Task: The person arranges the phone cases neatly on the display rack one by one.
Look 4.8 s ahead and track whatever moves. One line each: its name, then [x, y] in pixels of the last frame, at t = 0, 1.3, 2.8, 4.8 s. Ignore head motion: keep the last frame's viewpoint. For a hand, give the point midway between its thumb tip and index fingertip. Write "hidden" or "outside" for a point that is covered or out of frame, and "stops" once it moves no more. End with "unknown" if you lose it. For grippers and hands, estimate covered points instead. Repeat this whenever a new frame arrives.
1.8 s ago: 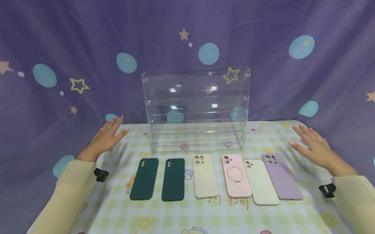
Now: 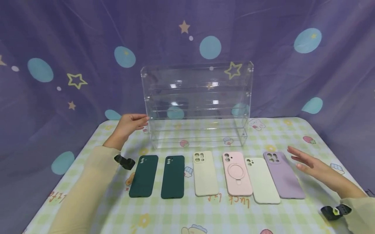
purple phone case: [284, 175] [283, 173] [278, 167] [281, 142]
right hand: [288, 155] [279, 169] [277, 170] [287, 143]

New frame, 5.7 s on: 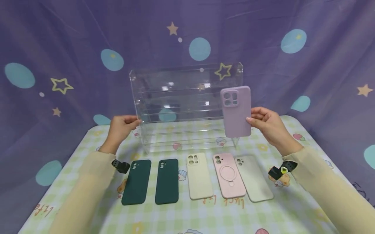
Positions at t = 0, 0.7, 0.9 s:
purple phone case: [236, 112] [207, 82] hidden
right hand: [243, 116] [214, 88] unknown

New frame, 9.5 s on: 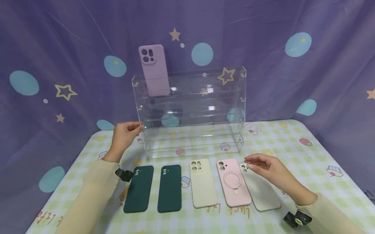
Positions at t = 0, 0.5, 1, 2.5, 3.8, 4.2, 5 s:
white phone case with small camera cutout: [260, 186] [260, 186] [260, 186] [259, 181] [265, 177] [267, 170] [234, 143]
right hand: [242, 163] [256, 177] [257, 182] [256, 184] [269, 175] [271, 168] [239, 148]

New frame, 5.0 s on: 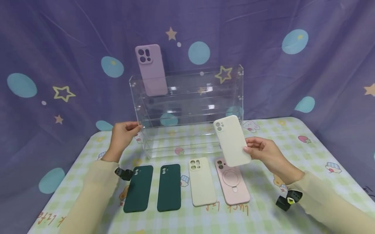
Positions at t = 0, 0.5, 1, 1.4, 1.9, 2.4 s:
white phone case with small camera cutout: [232, 141] [222, 128] [212, 107] [206, 83] [199, 54] hidden
right hand: [238, 146] [227, 135] [218, 114] [212, 91] [205, 63] unknown

